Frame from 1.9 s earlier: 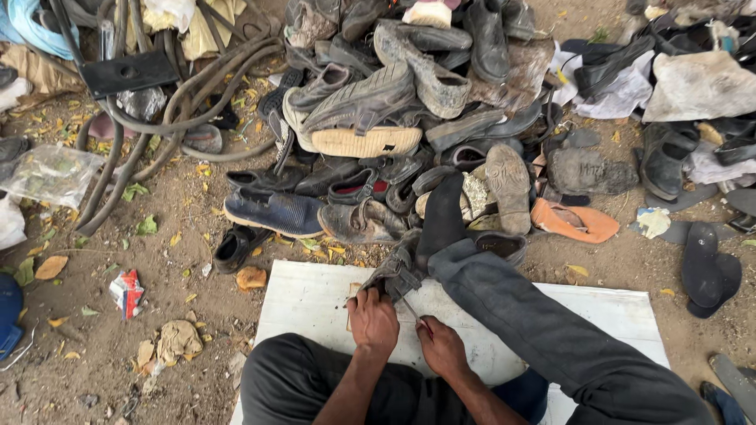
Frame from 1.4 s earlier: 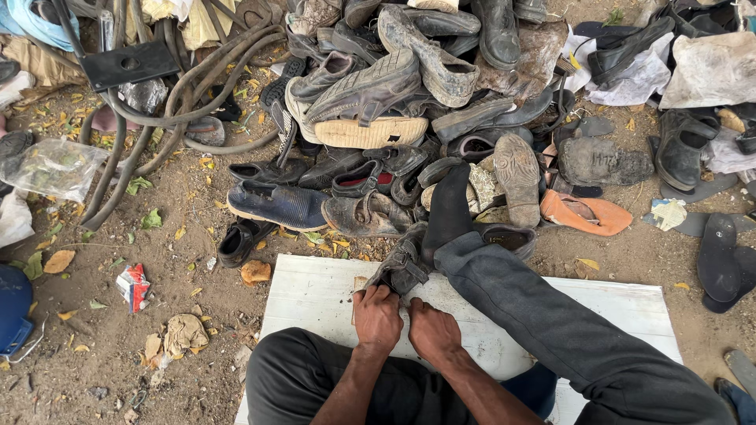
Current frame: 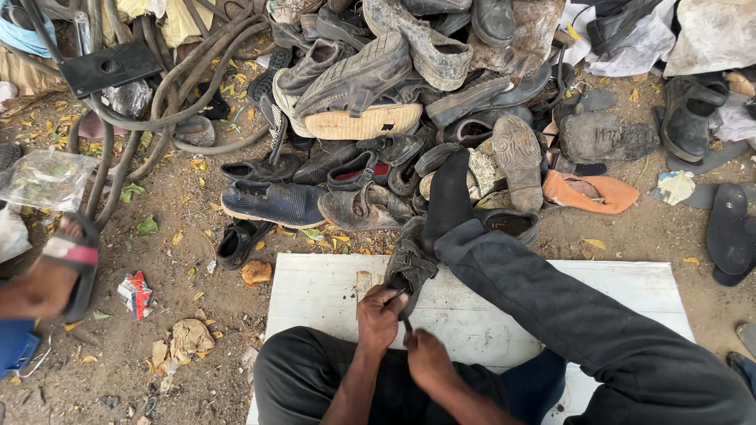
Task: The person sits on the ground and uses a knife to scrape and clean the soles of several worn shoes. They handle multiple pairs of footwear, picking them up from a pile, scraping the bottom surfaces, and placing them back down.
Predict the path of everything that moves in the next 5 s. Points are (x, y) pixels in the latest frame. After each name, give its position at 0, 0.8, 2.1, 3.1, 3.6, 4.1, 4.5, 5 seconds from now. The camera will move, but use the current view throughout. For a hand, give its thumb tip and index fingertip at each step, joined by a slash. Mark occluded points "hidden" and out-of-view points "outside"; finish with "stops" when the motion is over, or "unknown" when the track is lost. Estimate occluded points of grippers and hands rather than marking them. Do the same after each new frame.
knife with pink handle: (408, 327) (411, 349) (445, 295) (422, 299) (413, 300) (424, 306) (423, 300) (411, 318)
worn black strap shoe: (409, 267) (420, 282) (388, 256) (381, 259) (384, 260) (384, 294) stops
left hand: (403, 294)/(400, 292) (416, 303)/(419, 304) (431, 278)/(425, 280) (411, 256)/(399, 272) (406, 252)/(398, 271) (416, 281)/(406, 286) (411, 277)/(409, 284) (398, 274)/(402, 284)
right hand: (405, 326)/(407, 336) (406, 351)/(401, 358) (448, 300)/(456, 309) (419, 304)/(421, 317) (412, 317)/(412, 329) (421, 313)/(422, 328) (421, 307)/(416, 318) (410, 315)/(413, 320)

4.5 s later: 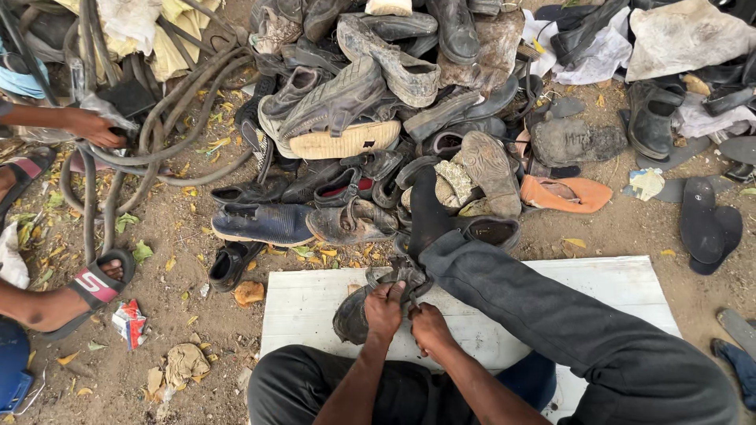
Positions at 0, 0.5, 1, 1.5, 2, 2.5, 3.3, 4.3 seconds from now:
knife with pink handle: (413, 305) (404, 323) (400, 328) (419, 332) (416, 330) (414, 328) (394, 374) hidden
worn black strap shoe: (378, 303) (381, 302) (382, 300) (393, 299) (386, 307) (392, 311) (388, 319) (386, 325)
left hand: (401, 283)/(399, 290) (388, 281)/(392, 290) (365, 280)/(368, 296) (418, 313)/(403, 303) (397, 311)/(392, 314) (409, 307)/(405, 301) (361, 291)/(362, 288) (383, 283)/(378, 290)
right hand: (412, 312)/(408, 322) (403, 321)/(406, 325) (401, 345)/(398, 349) (420, 333)/(418, 344) (412, 339)/(407, 340) (415, 333)/(418, 338) (397, 392)/(402, 404) (400, 289)/(402, 289)

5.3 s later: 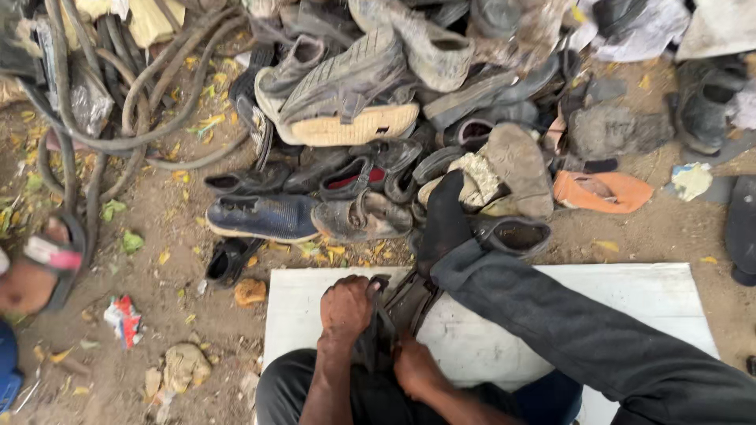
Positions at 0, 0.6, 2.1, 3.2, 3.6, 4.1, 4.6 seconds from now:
knife with pink handle: hidden hidden (444, 353) (439, 351) (411, 343) (459, 346) (453, 331)
worn black strap shoe: (399, 313) (391, 318) (420, 342) (420, 342) (420, 342) (431, 321) (413, 353)
left hand: (377, 287)/(367, 294) (334, 310)/(324, 322) (375, 320)/(373, 315) (350, 345)/(356, 319) (519, 234)/(518, 199) (410, 308)/(398, 311) (383, 355)/(384, 353)
right hand: (400, 342)/(397, 338) (384, 350)/(378, 341) (455, 369)/(453, 371) (453, 367)/(448, 364) (443, 364)/(442, 358) (458, 347)/(462, 347) (466, 352)/(467, 348)

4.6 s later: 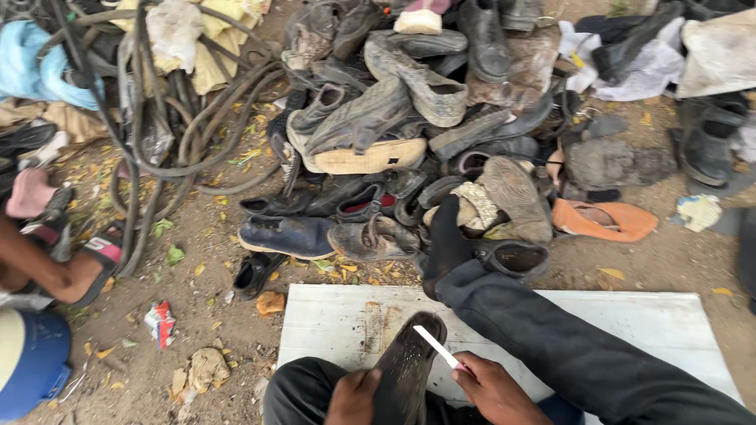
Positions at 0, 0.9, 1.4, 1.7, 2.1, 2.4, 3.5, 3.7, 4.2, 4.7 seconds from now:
knife with pink handle: (442, 351) (600, 299) outside (623, 280) (467, 373) (463, 372) (442, 393) (433, 400) (428, 323) (419, 321)
dusty brown shoe: (373, 240) (371, 235) (349, 256) (344, 262) (339, 277) (340, 274) (394, 308) (393, 309) (392, 298) (393, 293)
left hand: (376, 371)/(378, 370) (401, 254)/(398, 234) (396, 267)/(372, 261) (387, 267)/(372, 257) (373, 279)/(360, 286) (363, 292)/(358, 292) (413, 341)/(397, 298) (412, 339)/(400, 303) (404, 313)/(386, 303) (402, 313)/(389, 313)
right hand: (453, 372)/(456, 369) (620, 331)/(608, 326) outside (637, 319)/(629, 319) (478, 392)/(478, 376) (475, 394)/(476, 384) (458, 419)/(457, 407) (450, 423)/(449, 407) (439, 344)/(441, 342) (423, 339)/(428, 332)

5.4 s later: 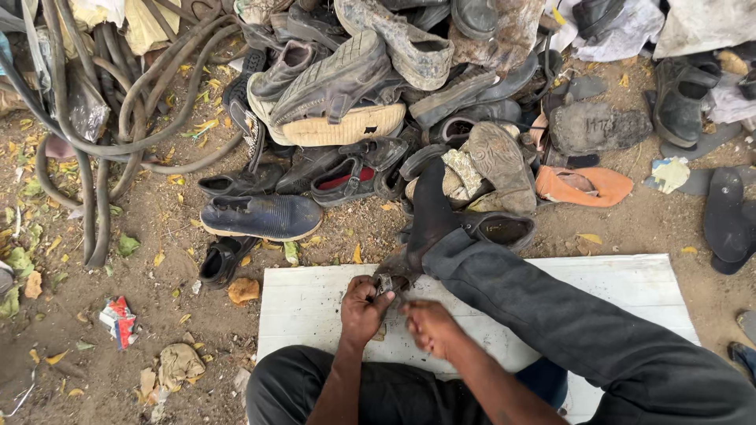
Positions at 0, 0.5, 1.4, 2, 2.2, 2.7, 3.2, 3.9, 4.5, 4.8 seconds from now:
knife with pink handle: (405, 305) (398, 311) (393, 341) (414, 348) (421, 354) (430, 349) (432, 345) (440, 305) (435, 336) (446, 349)
dusty brown shoe: (391, 281) (391, 284) (393, 295) (404, 295) (407, 300) (408, 297) (407, 315) (417, 295) (420, 301) (425, 302)
left hand: (392, 293)/(374, 300) (391, 295)/(377, 301) (397, 300)/(382, 309) (396, 341)/(404, 304) (403, 347)/(404, 322) (412, 349)/(411, 334) (417, 377)/(415, 361) (425, 335)/(430, 314) (429, 327)/(420, 329) (436, 327)/(427, 331)
right hand: (411, 309)/(401, 315) (398, 324)/(393, 329) (391, 351)/(390, 359) (415, 368)/(411, 377) (419, 364)/(416, 376) (433, 362)/(430, 375) (429, 350)/(432, 351) (441, 315)/(441, 313) (437, 344)/(438, 348) (447, 361)/(449, 361)

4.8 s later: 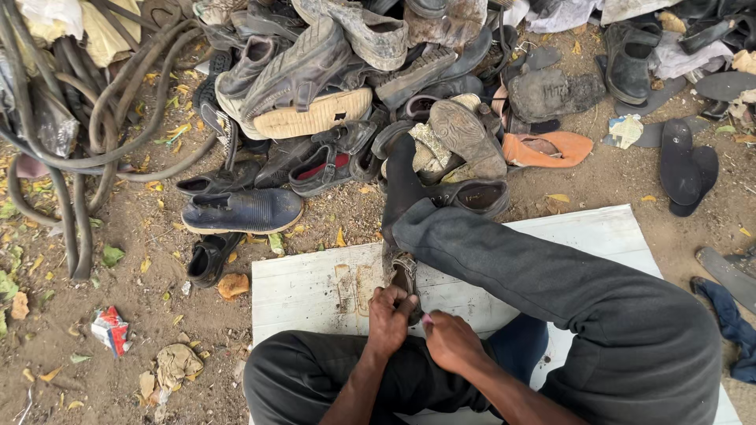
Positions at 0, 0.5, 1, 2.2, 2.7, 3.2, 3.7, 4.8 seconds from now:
knife with pink handle: (425, 318) (432, 328) (445, 335) (441, 349) (458, 335) (444, 342) (433, 335) (438, 349)
dusty brown shoe: (400, 276) (407, 282) (420, 285) (423, 287) (429, 281) (424, 282) (420, 285) (407, 294)
left hand: (413, 298)/(406, 303) (423, 295)/(420, 305) (429, 294)/(427, 299) (416, 296)/(412, 298) (418, 301)/(413, 303) (420, 306)/(406, 313) (409, 299)/(402, 306) (425, 325)/(426, 318)
right hand: (427, 327)/(430, 329) (433, 341)/(440, 340) (442, 351)/(446, 339) (433, 351)/(436, 350) (448, 354)/(452, 354) (437, 355)/(443, 355) (427, 351)/(425, 352) (439, 352)/(441, 369)

